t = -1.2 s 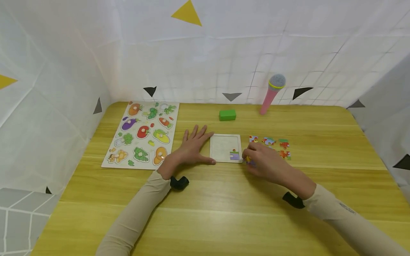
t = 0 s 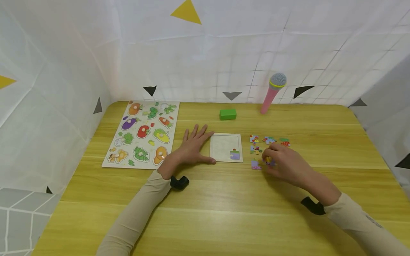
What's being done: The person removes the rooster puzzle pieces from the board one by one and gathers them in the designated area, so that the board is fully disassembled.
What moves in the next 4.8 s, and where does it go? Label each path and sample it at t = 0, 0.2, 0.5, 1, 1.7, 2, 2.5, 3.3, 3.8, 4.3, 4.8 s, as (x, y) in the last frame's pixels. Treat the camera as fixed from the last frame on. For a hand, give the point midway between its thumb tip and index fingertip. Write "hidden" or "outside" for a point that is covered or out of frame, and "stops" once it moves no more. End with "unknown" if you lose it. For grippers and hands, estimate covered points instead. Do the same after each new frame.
right hand: (270, 165) (273, 166) (274, 168) (273, 170) (274, 167) (269, 164) (259, 161) (245, 159) (237, 158) stops

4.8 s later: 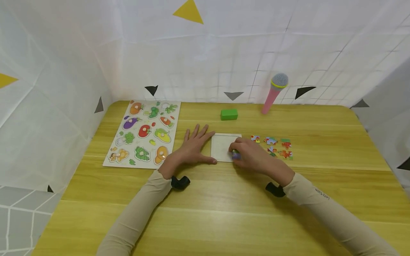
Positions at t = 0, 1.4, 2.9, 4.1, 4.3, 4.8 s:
purple and green corner puzzle piece: (236, 154) (236, 155) (253, 161) (274, 165) (277, 165) (285, 166)
right hand: (237, 157) (236, 157) (252, 162) (273, 167) (275, 167) (285, 169)

